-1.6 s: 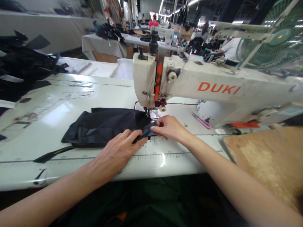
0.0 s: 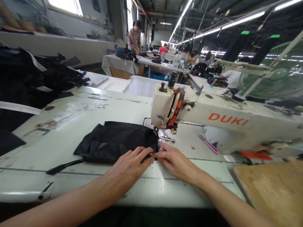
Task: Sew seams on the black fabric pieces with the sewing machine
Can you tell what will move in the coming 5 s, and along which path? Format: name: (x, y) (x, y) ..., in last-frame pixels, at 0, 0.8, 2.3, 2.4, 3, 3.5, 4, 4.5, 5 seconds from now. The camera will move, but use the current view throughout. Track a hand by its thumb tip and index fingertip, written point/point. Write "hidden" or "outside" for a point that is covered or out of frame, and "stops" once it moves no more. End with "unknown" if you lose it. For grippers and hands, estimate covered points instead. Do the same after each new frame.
black fabric zippered pouch: (118, 142) (120, 143) (118, 142) (118, 143) (120, 141) (119, 141) (119, 141) (118, 139) (116, 135)
left hand: (139, 164)/(154, 159) (137, 163)/(155, 161) (138, 162)/(154, 159) (138, 162)/(154, 160) (139, 165)/(162, 159) (137, 162)/(154, 162) (139, 161)/(153, 163) (142, 162)/(153, 163) (143, 156)/(153, 155)
right hand: (160, 158)/(150, 158) (155, 150)/(159, 155) (164, 153)/(161, 152) (165, 156)/(159, 152) (164, 155)/(161, 150) (161, 158)/(159, 150) (164, 155)/(158, 151) (161, 155)/(156, 148) (159, 149)/(155, 142)

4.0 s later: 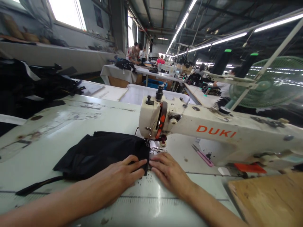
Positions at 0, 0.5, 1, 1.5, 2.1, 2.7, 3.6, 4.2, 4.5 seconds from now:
black fabric zippered pouch: (105, 154) (104, 152) (103, 147) (106, 141) (106, 141) (107, 138) stops
left hand: (126, 177)/(141, 179) (129, 178)/(142, 179) (131, 170)/(142, 170) (135, 162)/(143, 163) (134, 162)/(146, 161) (138, 159)/(147, 157) (142, 154)/(149, 152) (143, 151)/(147, 153) (143, 150)/(145, 151)
right hand: (153, 169)/(148, 164) (151, 169)/(146, 161) (149, 163)/(145, 154) (155, 154)/(150, 148) (150, 160)/(145, 153) (150, 159)/(147, 149) (153, 156)/(149, 151) (154, 154)/(151, 150) (153, 157)/(149, 153)

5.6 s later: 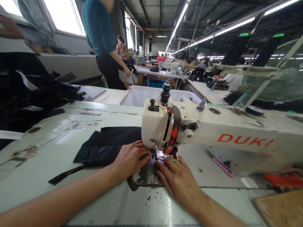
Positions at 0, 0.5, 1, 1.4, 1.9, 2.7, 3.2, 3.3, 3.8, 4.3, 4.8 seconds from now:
black fabric zippered pouch: (111, 144) (110, 143) (115, 143) (69, 191) (72, 191) outside outside outside outside outside outside
left hand: (149, 155)/(151, 157) (149, 155)/(152, 156) (143, 168)/(147, 150) (29, 223)/(80, 197) (97, 208)/(108, 209) outside outside outside outside outside (72, 220)/(84, 205)

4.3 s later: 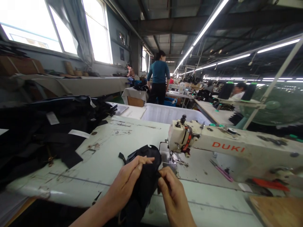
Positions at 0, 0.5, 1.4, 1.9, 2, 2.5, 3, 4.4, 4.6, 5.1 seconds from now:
black fabric zippered pouch: (141, 178) (144, 175) (151, 183) (146, 185) (145, 184) (147, 185) (151, 186) stops
left hand: (142, 163)/(148, 168) (150, 167)/(151, 165) (145, 159)/(147, 163) (152, 174)/(152, 174) (151, 174)/(151, 177) (151, 178)/(148, 179) (147, 186)/(154, 186) (151, 176)/(150, 185) (151, 177)/(150, 187) (150, 180)/(150, 191)
right hand: (160, 179)/(156, 185) (164, 171)/(157, 171) (163, 169)/(158, 176) (160, 180)/(159, 190) (163, 181)/(159, 187) (158, 188)/(157, 200) (168, 196)/(159, 189) (167, 192)/(165, 188) (165, 190)/(164, 185) (159, 193)/(162, 189)

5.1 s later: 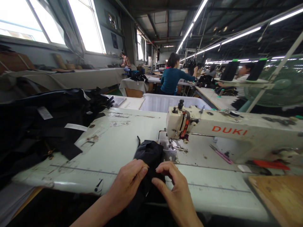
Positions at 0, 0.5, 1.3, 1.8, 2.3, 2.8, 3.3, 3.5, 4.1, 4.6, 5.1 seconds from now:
black fabric zippered pouch: (147, 172) (147, 173) (146, 173) (119, 183) (143, 160) (146, 158) (145, 149) (146, 148) (144, 150) (146, 149) (148, 149)
left hand: (146, 168)/(147, 177) (145, 170)/(149, 178) (147, 174)/(148, 178) (146, 166)/(143, 171) (169, 150)/(167, 149) (163, 148)/(171, 146) (167, 165)/(169, 153) (170, 161)/(172, 148) (172, 161)/(173, 149) (170, 159)/(171, 150) (168, 157)/(168, 153)
right hand: (156, 179)/(159, 175) (155, 180)/(155, 178) (155, 181)/(159, 181) (140, 174)/(125, 185) (167, 161)/(172, 166) (170, 163)/(167, 155) (170, 158)/(168, 150) (172, 155)/(169, 148) (175, 157)/(171, 149) (179, 153)/(175, 150) (176, 159)/(170, 152)

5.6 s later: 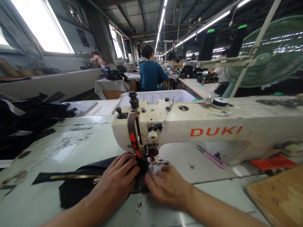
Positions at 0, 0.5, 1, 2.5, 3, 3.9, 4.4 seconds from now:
black fabric zippered pouch: (99, 180) (101, 174) (100, 175) (102, 174) (101, 174) (101, 178) (98, 178)
left hand: (135, 175)/(139, 174) (131, 179)/(140, 176) (131, 177)/(138, 175) (138, 175)/(141, 176) (137, 181)/(145, 177) (142, 180)/(146, 182) (139, 178)/(145, 180)
right hand: (152, 177)/(149, 178) (154, 172)/(145, 168) (144, 177)/(140, 169) (149, 181)/(154, 181) (156, 177)/(150, 173) (155, 173)/(148, 170) (153, 175)/(146, 168)

